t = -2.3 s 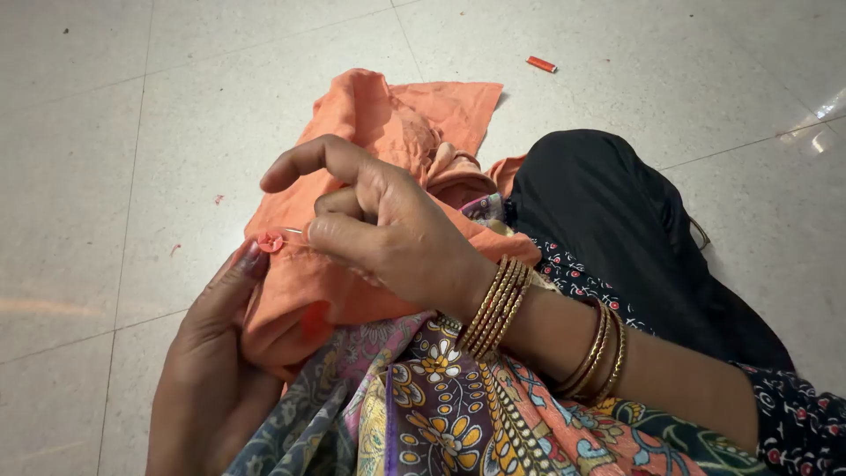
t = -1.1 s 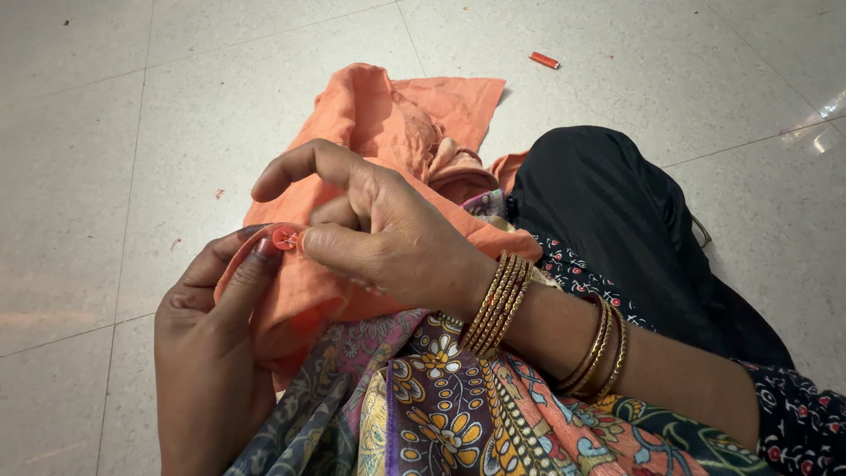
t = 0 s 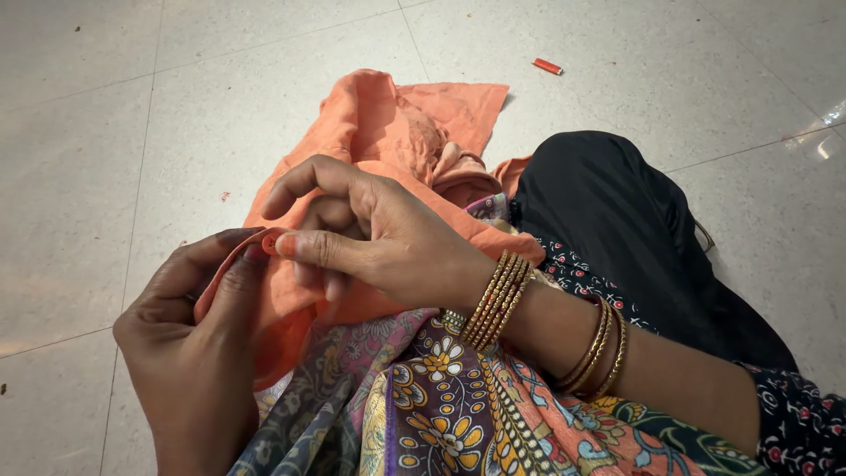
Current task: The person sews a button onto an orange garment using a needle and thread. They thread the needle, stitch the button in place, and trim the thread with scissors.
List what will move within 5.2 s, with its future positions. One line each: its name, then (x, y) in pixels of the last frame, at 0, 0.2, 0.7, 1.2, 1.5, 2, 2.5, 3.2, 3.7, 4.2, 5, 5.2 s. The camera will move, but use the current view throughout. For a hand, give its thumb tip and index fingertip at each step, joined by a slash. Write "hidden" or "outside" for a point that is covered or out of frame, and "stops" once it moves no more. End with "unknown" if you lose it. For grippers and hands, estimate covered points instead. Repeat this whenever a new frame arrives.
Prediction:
orange garment: (370, 148) (370, 150) (370, 152) (366, 172) (366, 164) (306, 187) (298, 207) (294, 216) (383, 137) (386, 138) (367, 178) (366, 177)
threaded sewing needle: hidden hidden hidden (283, 235) (289, 237) (337, 164) (317, 172) (302, 164) (263, 238) (263, 254) stops
small orange button: (272, 243) (274, 245) (291, 251) hidden hidden hidden hidden hidden hidden hidden hidden hidden
left hand: (249, 251)/(255, 240) (256, 254)/(262, 239) (277, 264)/(283, 250) (282, 274)/(284, 259) (285, 281)/(288, 263) (310, 298)/(317, 276) (295, 296)/(316, 279) (267, 286)/(274, 290) (243, 278)/(216, 279) (240, 278)/(218, 278) (243, 268)/(218, 268) (262, 269)/(226, 266)
right hand: (285, 242)/(265, 211) (282, 248)/(280, 212) (306, 202)/(287, 209) (302, 242)/(282, 241) (308, 226)/(287, 233) (352, 160)/(338, 173) (328, 177)/(317, 186) (323, 177)/(304, 180) (290, 243)/(279, 230) (293, 257)/(276, 237) (285, 265)/(265, 253) (282, 269)/(273, 254)

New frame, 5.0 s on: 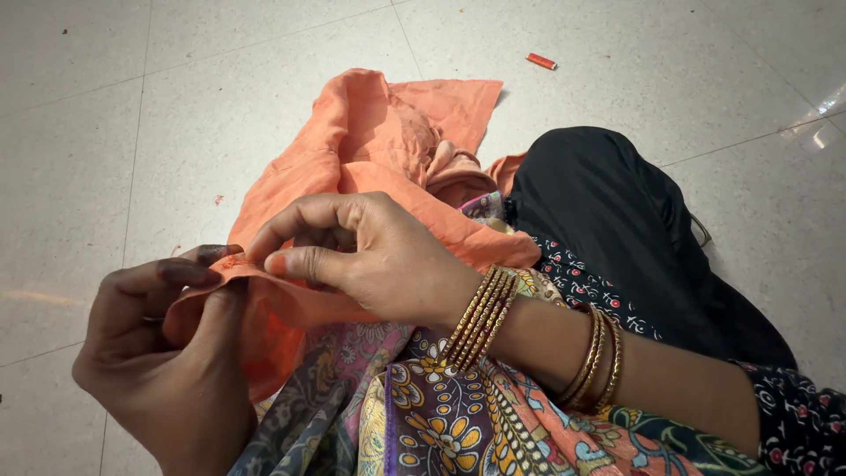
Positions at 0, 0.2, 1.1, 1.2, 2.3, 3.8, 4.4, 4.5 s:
orange garment: (357, 175) (356, 173) (356, 179) (355, 182) (299, 200) (288, 223) (354, 173) (356, 174)
threaded sewing needle: (247, 262) (250, 259) (260, 274) (263, 280) (316, 162) hidden hidden hidden
left hand: (231, 269)/(203, 270) (250, 270)/(213, 268) (281, 297)/(255, 277) (290, 298)/(260, 271) (321, 300)/(325, 277) (318, 320)/(325, 293) (246, 284)/(233, 268) (246, 283)/(240, 272)
right hand: (273, 265)/(252, 254) (270, 270)/(261, 254) (285, 272)/(274, 274) (286, 280)/(276, 282) (327, 163)/(320, 176) (305, 197)/(301, 206) (281, 271)/(270, 264) (281, 273)/(268, 264)

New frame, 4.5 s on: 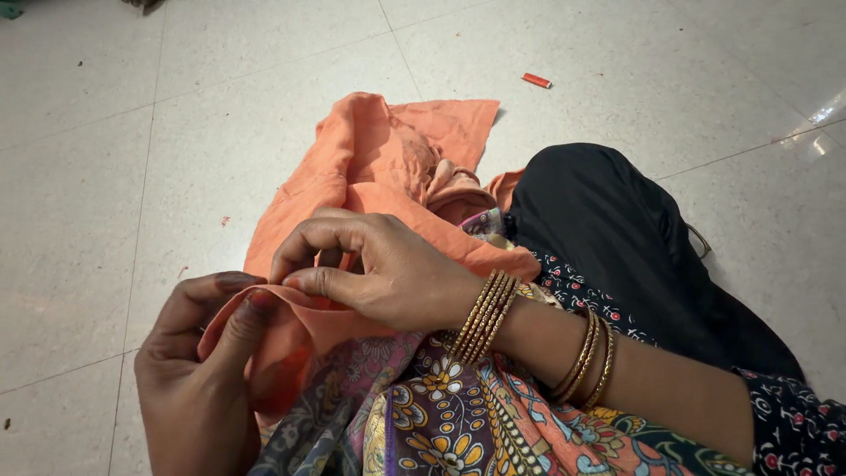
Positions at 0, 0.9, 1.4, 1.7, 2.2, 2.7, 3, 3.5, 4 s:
left hand: (259, 297)/(253, 286) (248, 291)/(244, 280) (238, 289)/(258, 284) (245, 289)/(260, 287) (243, 290)/(258, 285) (243, 289)/(264, 279) (248, 281)/(270, 272) stops

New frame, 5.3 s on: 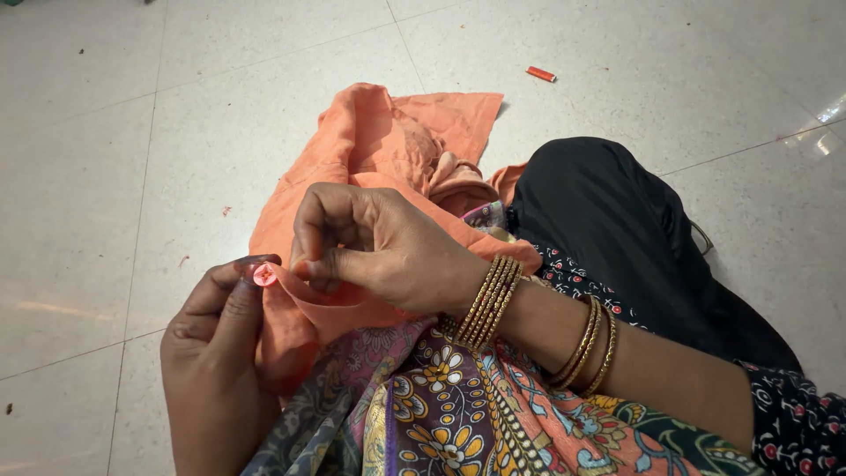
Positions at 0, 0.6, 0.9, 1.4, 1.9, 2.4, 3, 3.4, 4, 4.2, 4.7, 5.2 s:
orange garment: (364, 175) (368, 180) (372, 178) (369, 175) (366, 177) (371, 168) (372, 174) (372, 171) (388, 137) (385, 138) (367, 182) (378, 147)
threaded sewing needle: (304, 264) (282, 259) (281, 263) (285, 254) (267, 260) hidden hidden hidden hidden hidden hidden hidden
small orange button: (264, 274) (263, 269) (251, 276) (270, 269) (259, 260) (262, 261) (265, 262) (267, 262) (311, 278) (316, 280) (330, 289) (343, 298)
left hand: (251, 276)/(272, 270) (238, 275)/(258, 266) (227, 280)/(258, 273) (257, 281)/(273, 274) (244, 273)/(258, 271) (258, 272)/(269, 274) (271, 275)/(277, 276) (256, 272)/(264, 278) (299, 287)/(306, 287) (302, 289)/(313, 285) (233, 261)/(253, 268) (312, 278)/(322, 278)
right hand: (308, 267)/(318, 266) (303, 257)/(286, 256) (302, 256)/(291, 261) (305, 250)/(291, 249) (287, 271)/(266, 255) (291, 276)/(272, 248) (296, 271)/(286, 266) (294, 251)/(290, 255) (320, 199)/(305, 195) (312, 208)/(305, 207) (281, 282)/(276, 292) (306, 225)/(294, 213)

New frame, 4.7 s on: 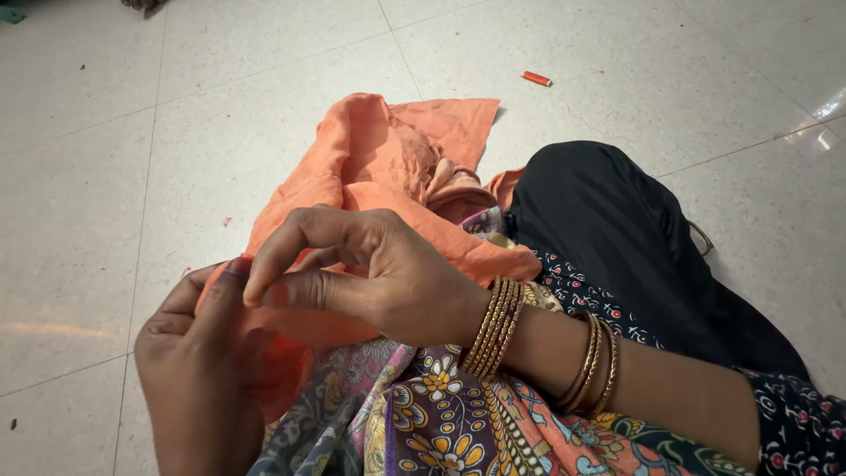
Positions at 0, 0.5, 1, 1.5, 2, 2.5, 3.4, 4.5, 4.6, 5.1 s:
orange garment: (364, 189) (373, 154) (375, 149) (373, 162) (365, 178) (371, 166) stops
threaded sewing needle: hidden hidden hidden (281, 202) (278, 225) (276, 246) (283, 261) (274, 261) (279, 261) (287, 255)
small orange button: (328, 295) (342, 304) (356, 313) (226, 274) (248, 251) (255, 242) (268, 253) (258, 257) (258, 258) (266, 255)
left hand: (232, 270)/(252, 276) (310, 285)/(321, 285) (328, 322)/(344, 301) (212, 283)/(273, 268) (234, 273)/(276, 255) (234, 253)/(284, 240) (248, 264)/(290, 257) (238, 273)/(282, 261) (236, 276)/(282, 266) (245, 271)/(287, 255)
right hand: (278, 291)/(273, 300) (302, 234)/(290, 222) (308, 230)/(289, 221) (298, 243)/(287, 237) (285, 276)/(268, 263) (305, 258)/(284, 238) (299, 270)/(291, 253) (309, 262)/(288, 252) (315, 259)/(287, 250) (324, 247)/(299, 240)

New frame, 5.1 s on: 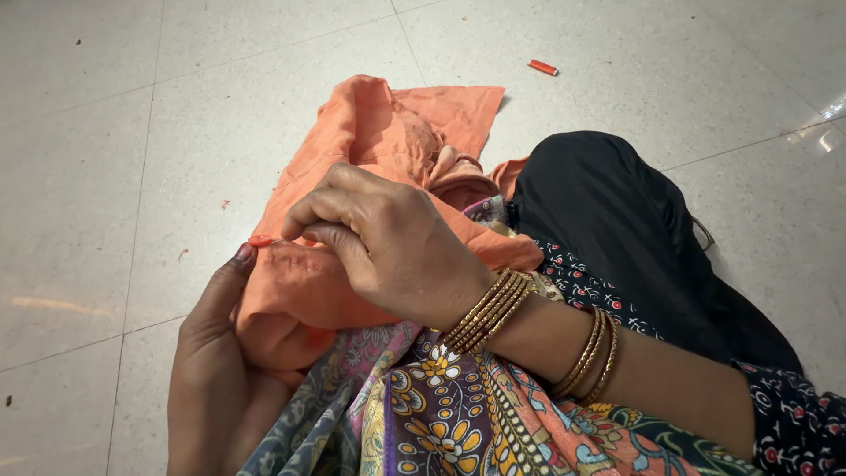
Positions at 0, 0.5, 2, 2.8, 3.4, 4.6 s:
orange garment: (370, 157) (371, 155) (366, 157) (368, 152) (368, 158) (365, 179)
threaded sewing needle: (284, 241) (291, 242) (276, 241) (247, 245) hidden hidden
small orange button: (262, 241) (265, 239) (258, 238) (268, 236) hidden (242, 251)
left hand: (240, 257)/(283, 242) (239, 255)/(284, 242) (237, 254)/(286, 234) (248, 256)/(289, 241) (278, 268)/(300, 269) (231, 267)/(277, 242)
right hand: (322, 234)/(296, 226) (309, 239)/(291, 230) (294, 243)/(294, 227) (295, 240)/(294, 215) (285, 262)/(272, 252) (273, 284)/(269, 282)

